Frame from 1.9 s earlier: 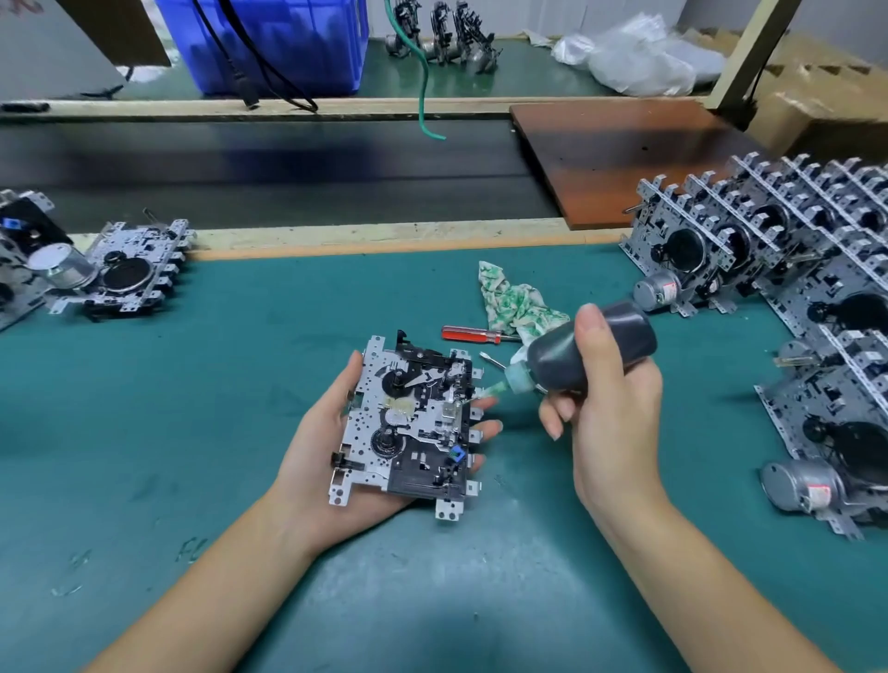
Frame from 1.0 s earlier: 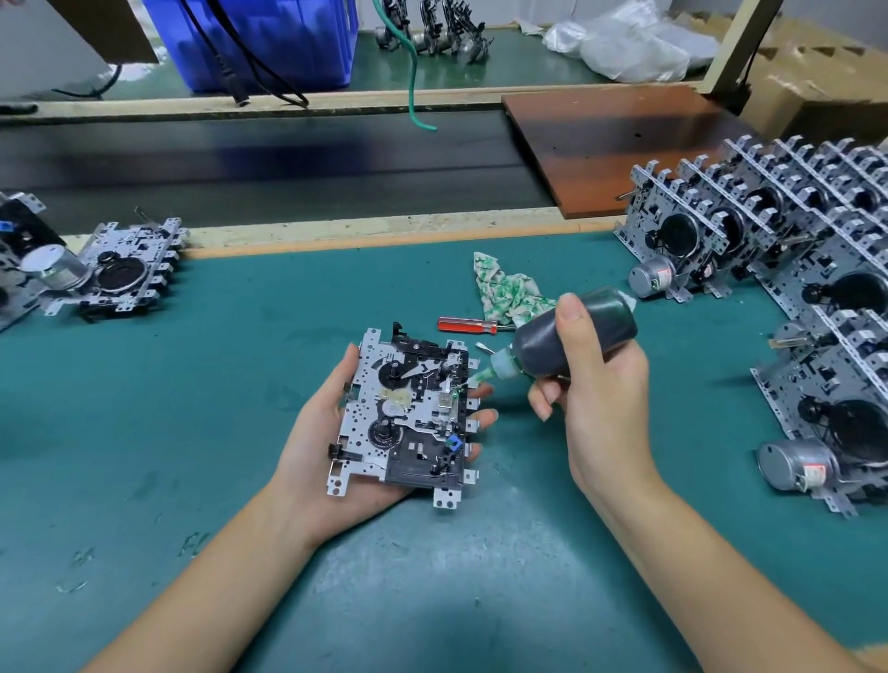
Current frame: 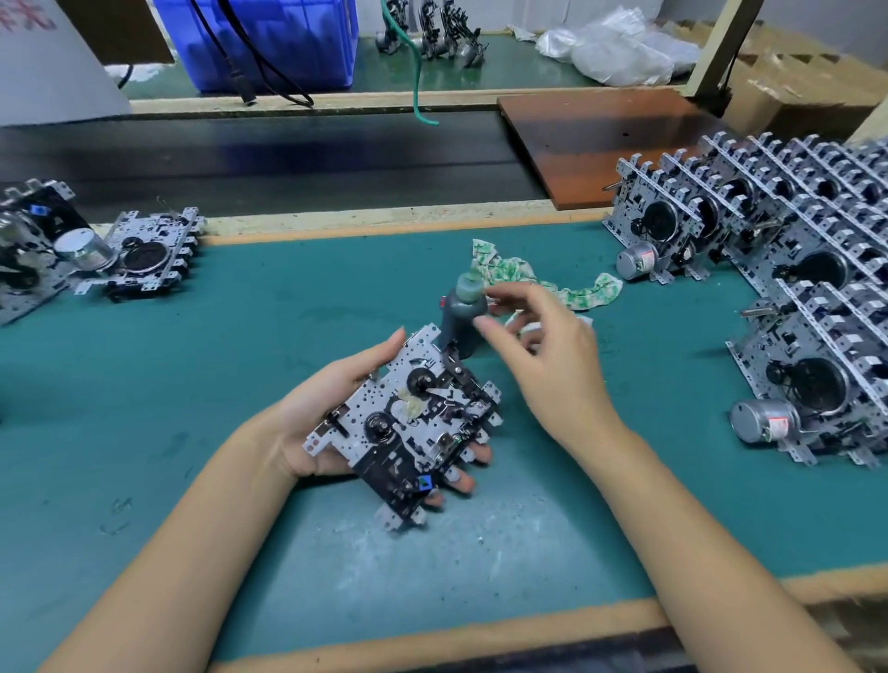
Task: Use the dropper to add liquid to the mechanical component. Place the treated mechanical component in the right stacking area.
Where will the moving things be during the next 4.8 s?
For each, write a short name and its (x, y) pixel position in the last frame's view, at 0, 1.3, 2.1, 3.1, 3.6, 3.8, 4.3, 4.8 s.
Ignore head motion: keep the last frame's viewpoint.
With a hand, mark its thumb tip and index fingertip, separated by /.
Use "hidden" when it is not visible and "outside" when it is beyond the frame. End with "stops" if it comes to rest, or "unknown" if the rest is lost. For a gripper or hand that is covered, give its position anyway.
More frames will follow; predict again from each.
metal cassette mechanism with motor: (409, 425) (468, 434) (471, 434) (477, 445) stops
left hand: (417, 341)/(475, 401) (461, 495)/(374, 508) (444, 499)/(371, 509) (475, 556)/(382, 524) (467, 530)/(373, 514) (446, 538)/(370, 517) (472, 546)/(371, 513) (475, 541)/(372, 520)
right hand: (476, 317)/(481, 293) (506, 520)/(572, 488) (513, 508)/(575, 489) (507, 502)/(584, 492) (508, 515)/(580, 504) (512, 500)/(584, 503) (516, 500)/(583, 501) (504, 510)/(582, 500)

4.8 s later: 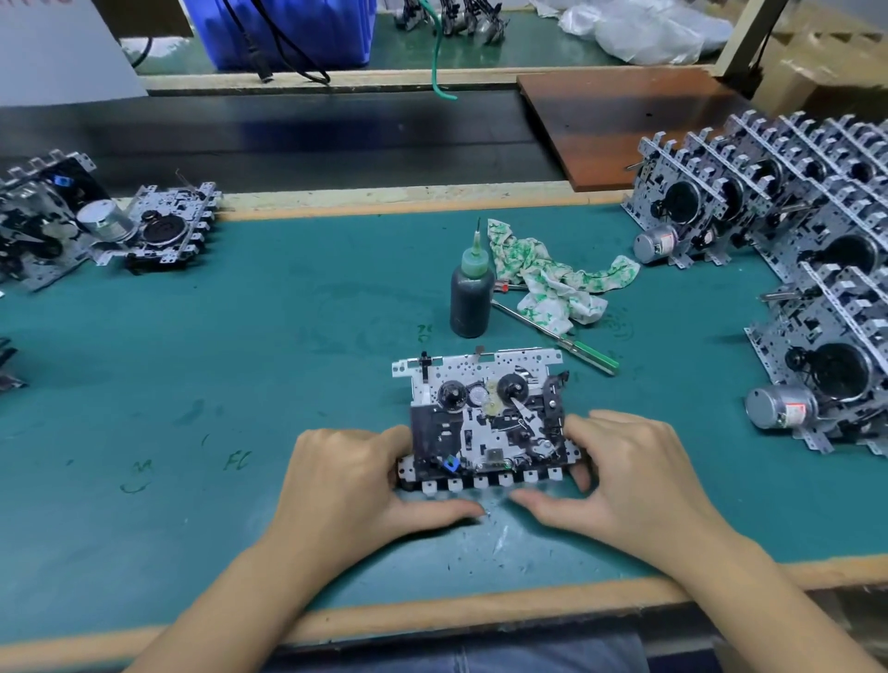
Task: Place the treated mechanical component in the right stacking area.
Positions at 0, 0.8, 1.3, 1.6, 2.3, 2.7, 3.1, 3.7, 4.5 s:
metal cassette mechanism with motor: (486, 419) (460, 421) (459, 413) (468, 411) (471, 413) stops
left hand: (483, 512)/(382, 489) (403, 364)/(347, 455) (454, 361)/(444, 347) (492, 378)/(508, 377) (496, 379)/(514, 358) (494, 377)/(516, 350) (495, 377)/(512, 338) (495, 379)/(512, 360) (493, 388)/(511, 373)
right hand: (512, 484)/(591, 477) (541, 380)/(557, 482) (499, 438)/(506, 359) (485, 440)/(485, 384) (486, 437)/(482, 382) (526, 439)/(521, 381) (522, 445)/(522, 410) (480, 444)/(485, 382) (533, 397)/(528, 366)

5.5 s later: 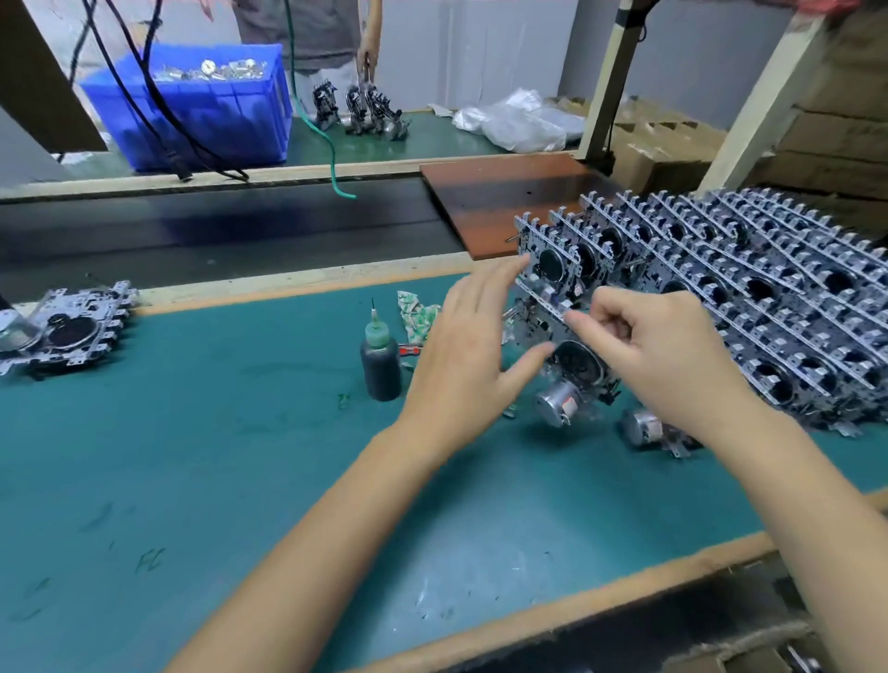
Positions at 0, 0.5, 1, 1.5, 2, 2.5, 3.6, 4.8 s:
metal cassette mechanism with motor: (562, 347) (582, 341) (600, 335) (602, 334) (601, 329) (598, 335) (588, 325) (588, 325)
metal cassette mechanism with motor: (67, 329) (67, 329) (67, 329) (67, 329) (67, 329) (67, 329) (75, 325) (386, 454)
left hand: (550, 342)/(528, 267) (578, 382)/(566, 359) (597, 375)/(581, 351) (594, 371)/(579, 355) (588, 353)/(574, 350) (589, 340)/(575, 317) (35, 323)/outside (363, 496)/(346, 372)
right hand: (567, 314)/(617, 347) (586, 294)/(615, 326) (645, 316)/(639, 283) (668, 329)/(649, 299) (590, 279)/(636, 298) (571, 255)/(595, 266) (112, 331)/(97, 365) (388, 480)/(403, 539)

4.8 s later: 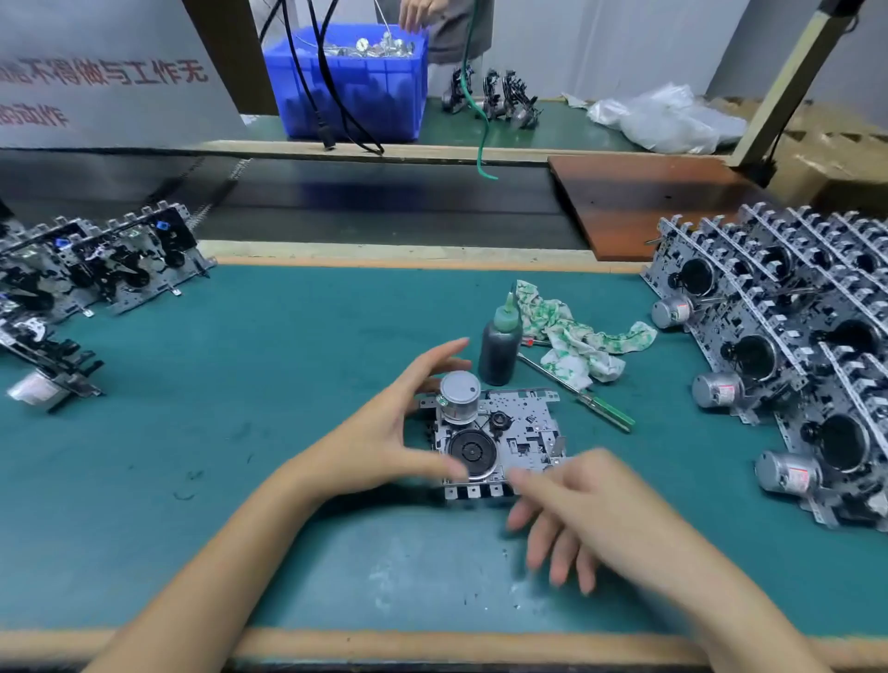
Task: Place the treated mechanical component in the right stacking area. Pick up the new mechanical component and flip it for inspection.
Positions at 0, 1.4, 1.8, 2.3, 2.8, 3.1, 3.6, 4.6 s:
dark dropper bottle with green nozzle: (501, 347) (501, 346) (583, 324) (587, 369) (550, 407) (523, 414) (528, 414) (708, 360)
metal cassette mechanism with motor: (497, 438) (509, 441) (503, 431) (498, 426) (486, 427) (484, 426) (483, 427) (502, 357)
left hand: (473, 474)/(473, 351) (492, 521)/(493, 357) (492, 513)/(473, 341) (493, 510)/(469, 338) (494, 511)/(471, 338) (492, 511)/(474, 339) (495, 509)/(475, 339) (474, 344)/(503, 340)
right hand: (500, 465)/(508, 527) (474, 357)/(489, 327) (576, 322)/(593, 291) (535, 378)/(589, 325) (519, 390)/(521, 411) (486, 401)/(503, 418) (495, 395)/(508, 411) (738, 333)/(699, 343)

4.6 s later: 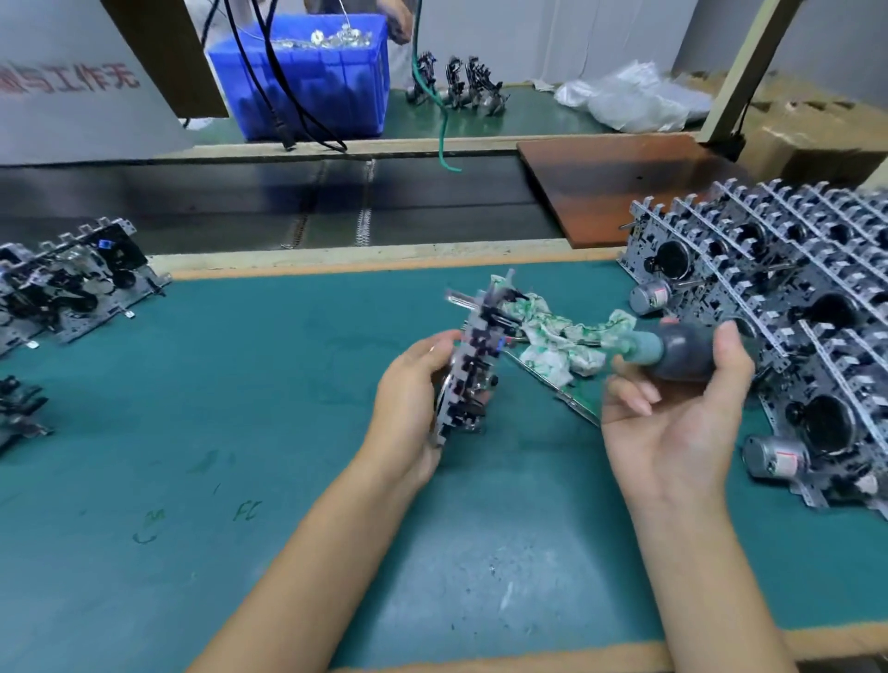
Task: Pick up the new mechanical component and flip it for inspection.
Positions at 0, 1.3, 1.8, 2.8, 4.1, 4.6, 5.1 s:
dark dropper bottle with green nozzle: (687, 352) (615, 369) (633, 351) (446, 329) stops
metal cassette mechanism with motor: (475, 361) (443, 371) (486, 416) (487, 426) (427, 397) (453, 428) (454, 426)
green-handled screwdriver: (562, 394) (562, 394) (562, 394) (562, 394) hidden (554, 370) (592, 409)
left hand: (446, 348)/(476, 342) (453, 365)/(488, 352) (465, 365)/(467, 351) (487, 387)/(479, 368) (349, 318)/(506, 348) (405, 351)/(503, 393) (415, 351)/(503, 388)
right hand: (716, 321)/(677, 335) (628, 322)/(588, 348) (652, 325)/(601, 341) (465, 378)/(473, 313) (477, 420)/(469, 421) (534, 349)/(540, 343) (541, 354)/(537, 389)

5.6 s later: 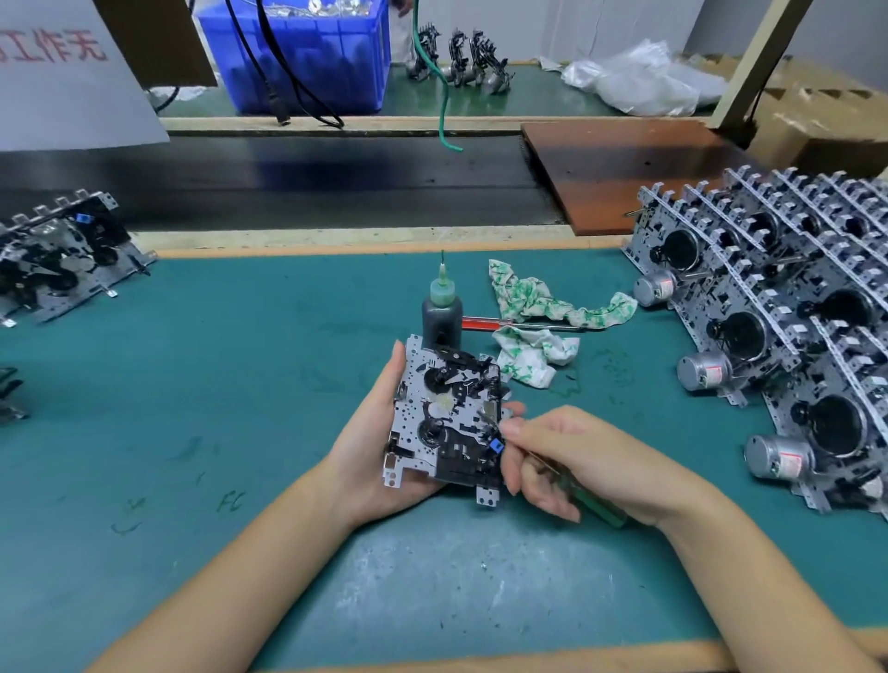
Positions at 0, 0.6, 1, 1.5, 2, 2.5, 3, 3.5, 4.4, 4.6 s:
metal cassette mechanism with motor: (447, 419) (449, 418) (447, 417) (448, 419) (454, 420) (453, 422) (459, 408) (466, 411) (460, 420) (463, 421)
green-handled screwdriver: (562, 479) (570, 480) (574, 490) (575, 489) (583, 487) (592, 485) (602, 446) (589, 463) (589, 484) (592, 483)
left hand: (412, 341)/(504, 385) (414, 340)/(508, 385) (412, 344)/(503, 386) (413, 342)/(500, 384) (422, 346)/(501, 390) (422, 343)/(499, 391) (431, 346)/(503, 385) (443, 344)/(507, 376) (420, 349)/(508, 389) (421, 349)/(507, 389)
right hand: (497, 423)/(508, 492) (491, 422)/(516, 490) (489, 430)/(527, 501) (492, 428)/(519, 494) (487, 418)/(558, 499) (487, 428)/(571, 480) (540, 377)/(556, 428) (520, 402)/(557, 467) (494, 425)/(559, 491) (494, 427)/(569, 488)

